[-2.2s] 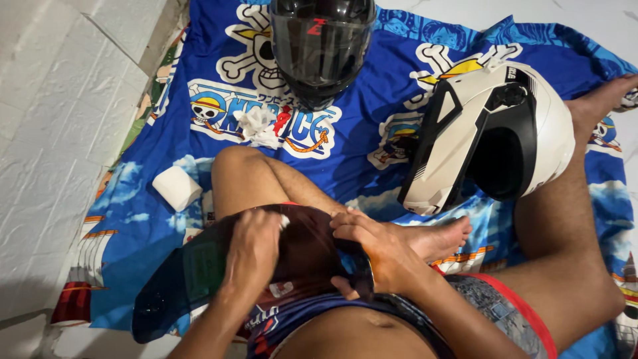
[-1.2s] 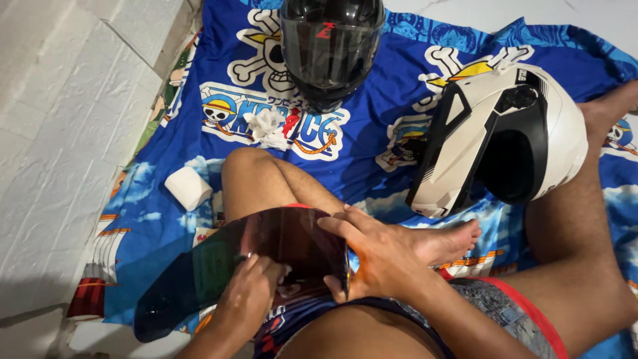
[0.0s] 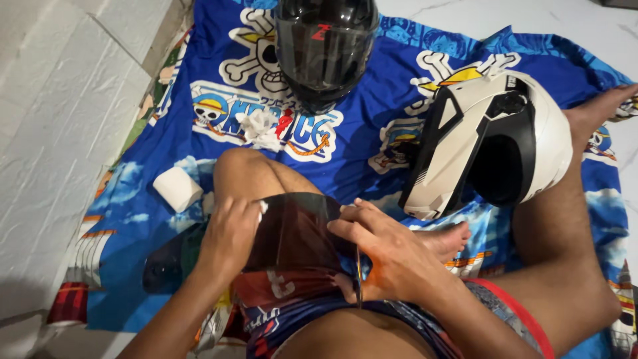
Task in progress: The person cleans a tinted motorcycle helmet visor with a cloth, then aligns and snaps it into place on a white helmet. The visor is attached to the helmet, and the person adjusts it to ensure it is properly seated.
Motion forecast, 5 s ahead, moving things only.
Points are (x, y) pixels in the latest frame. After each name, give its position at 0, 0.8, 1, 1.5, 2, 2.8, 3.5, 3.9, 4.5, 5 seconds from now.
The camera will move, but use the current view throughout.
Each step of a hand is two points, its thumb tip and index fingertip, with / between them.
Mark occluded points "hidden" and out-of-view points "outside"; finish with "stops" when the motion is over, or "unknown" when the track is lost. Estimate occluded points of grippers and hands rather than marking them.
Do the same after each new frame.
tinted iridescent helmet visor: (279, 236) (280, 232) (280, 234) (281, 234) (281, 231) (283, 235) (284, 236) (307, 235) (327, 225) (312, 213)
small white tissue wad: (262, 207) (258, 202) (275, 229) (274, 202) (276, 234) (266, 204) (291, 210) (310, 214) (354, 248) (368, 235)
left hand: (256, 218)/(257, 213) (246, 213)/(252, 205) (260, 245)/(271, 230) (265, 207)/(271, 200) (261, 245)/(268, 235) (253, 216)/(259, 207) (280, 218)/(285, 216) (302, 220)/(304, 215) (341, 254)/(347, 251) (363, 232)/(363, 230)
right hand: (339, 282)/(332, 225) (340, 278)/(336, 220) (341, 278)/(339, 216) (345, 276)/(341, 217) (347, 273)/(343, 218) (347, 274)/(345, 217) (352, 271)/(352, 223) (360, 275)/(370, 227) (366, 274)/(380, 218) (367, 266)/(387, 216)

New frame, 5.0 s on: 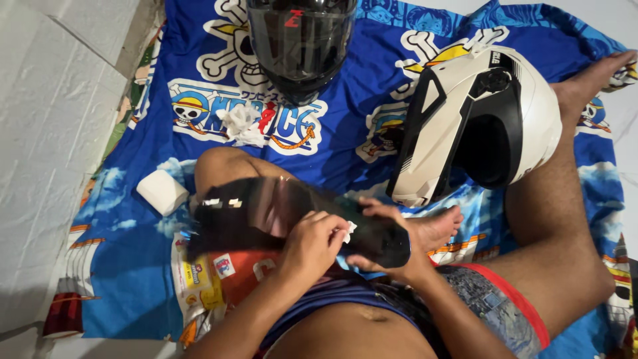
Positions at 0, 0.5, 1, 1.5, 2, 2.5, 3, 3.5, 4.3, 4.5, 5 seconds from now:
tinted iridescent helmet visor: (289, 214) (331, 63) outside outside outside outside outside outside (377, 47) (352, 74) (317, 111)
small white tissue wad: (349, 230) (307, 157) outside outside outside (361, 24) (409, 89) (298, 21) (333, 72) (285, 92) (211, 123)
left hand: (343, 228)/(343, 226) (302, 158)/(296, 150) outside outside outside (345, 29)/(342, 35) (390, 86)/(405, 79) (281, 8)/(281, 14) (326, 84)/(323, 70) (281, 100)/(275, 88) (210, 131)/(205, 121)
right hand: (349, 262)/(365, 211) (379, 149)/(440, 112) (418, 109)/(527, 55) (429, 112)/(543, 65) (425, 120)/(525, 81) (432, 116)/(536, 79) (416, 122)/(516, 86) (426, 117)/(515, 89) (434, 115)/(480, 106) (419, 133)/(448, 118) (404, 128)/(347, 146)

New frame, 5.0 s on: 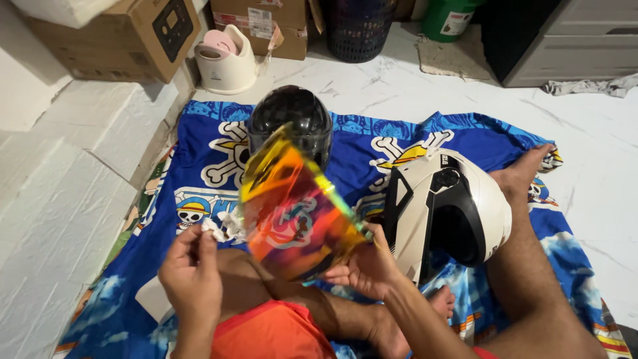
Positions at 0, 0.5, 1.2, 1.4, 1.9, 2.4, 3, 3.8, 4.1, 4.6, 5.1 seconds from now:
tinted iridescent helmet visor: (297, 211) (328, 207) (350, 208) (369, 164) (388, 136) (308, 280) (430, 288) (549, 278) (533, 251) (547, 276) (548, 269)
small white tissue wad: (210, 229) (245, 232) (237, 200) (250, 204) (240, 211) hidden hidden hidden hidden hidden hidden
white motorcycle helmet: (447, 214) (447, 214) (447, 214) (447, 214) (447, 214) (447, 214) (447, 214) (447, 214) (447, 214) (435, 223) (445, 223)
left hand: (209, 236)/(205, 228) (244, 241)/(241, 234) (234, 202)/(236, 193) (249, 211)/(251, 200) (236, 208)/(234, 206) (223, 190)/(246, 184) (397, 206)/(470, 207) (520, 184)/(590, 221) (503, 190)/(562, 219) (389, 205)/(392, 208) (422, 228)/(421, 217)
right hand: (368, 220)/(324, 237) (376, 224)/(327, 245) (381, 234)/(338, 241) (387, 211)/(348, 214) (410, 179)/(365, 185) (421, 233)/(388, 238) (548, 184)/(501, 172) outside (485, 319)/(612, 256) (527, 335)/(635, 272) (535, 337)/(626, 265)

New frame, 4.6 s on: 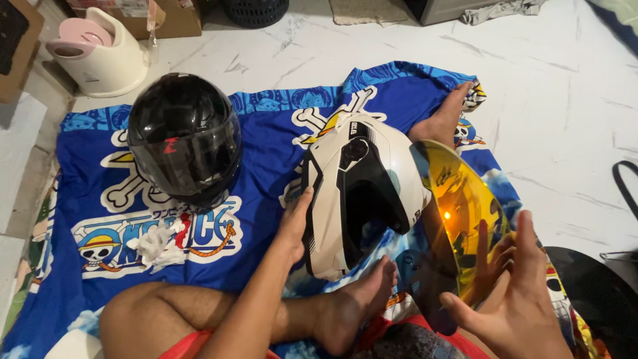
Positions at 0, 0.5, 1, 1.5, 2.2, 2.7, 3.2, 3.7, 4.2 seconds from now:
tinted iridescent helmet visor: (461, 237) (460, 231) (405, 211) (371, 211) (372, 220) (378, 210) (354, 199) (351, 194) (336, 188)
white motorcycle helmet: (364, 194) (369, 196) (318, 208) (308, 220) (315, 222) (311, 217) (303, 214) (303, 208) (307, 208)
left hand: (308, 190)/(316, 190) (339, 211)/(342, 197) (291, 228)/(293, 209) (281, 247)/(286, 235) (292, 246)/(242, 225) (325, 217)/(308, 166) (299, 180)/(286, 143) (298, 179)/(279, 136) (302, 184)/(284, 138)
right hand: (449, 301)/(535, 219) (455, 303)/(526, 214) (414, 290)/(446, 187) (386, 280)/(415, 190) (385, 290)/(416, 205) (384, 280)/(423, 198) (362, 266)/(390, 183) (369, 261)/(388, 171) (347, 254)/(360, 164)

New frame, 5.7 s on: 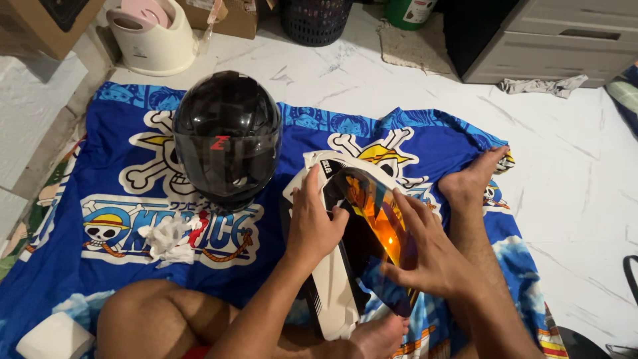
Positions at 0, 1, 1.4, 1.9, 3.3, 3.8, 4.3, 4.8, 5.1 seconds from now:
tinted iridescent helmet visor: (379, 229) (393, 249) (400, 258) (395, 253) (390, 256) (394, 259) (400, 263) stops
white motorcycle helmet: (341, 237) (348, 239) (348, 241) (353, 246) stops
left hand: (338, 207)/(313, 163) (349, 220)/(333, 175) (348, 221)/(337, 172) (355, 224)/(348, 179) (350, 226)/(355, 192) (357, 227)/(364, 194) (359, 229)/(366, 194) (358, 227)/(367, 203) (360, 227)/(366, 203)
right hand: (385, 272)/(401, 195) (378, 252)/(405, 192) (377, 251)/(415, 185) (373, 246)/(402, 184) (366, 250)/(397, 196) (366, 264)/(384, 197) (373, 250)/(389, 201) (370, 254)/(386, 200) (372, 251)/(385, 198)

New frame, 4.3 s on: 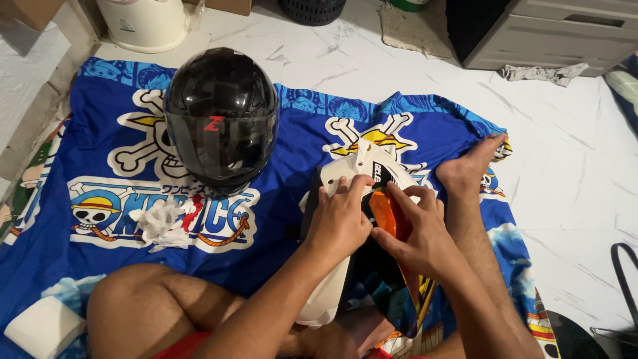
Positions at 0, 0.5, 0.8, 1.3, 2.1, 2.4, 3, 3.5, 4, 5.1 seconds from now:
tinted iridescent helmet visor: (401, 249) (400, 249) (402, 247) (405, 254) (406, 251) (401, 251) (397, 254) (397, 258) (402, 256) (396, 233)
left hand: (360, 214)/(368, 179) (359, 212)/(369, 188) (361, 212)/(368, 189) (362, 214)/(370, 192) (360, 210)/(373, 197) (363, 210)/(374, 185) (364, 211)/(376, 194) (370, 208)/(382, 199) (370, 232)/(381, 190) (356, 217)/(349, 173)
right hand: (374, 235)/(391, 187) (371, 239)/(389, 185) (373, 237)/(387, 183) (373, 237)/(390, 187) (391, 268)/(415, 191) (378, 254)/(411, 199) (373, 262)/(413, 208) (373, 266)/(417, 215) (379, 262)/(417, 205) (375, 242)/(395, 184)

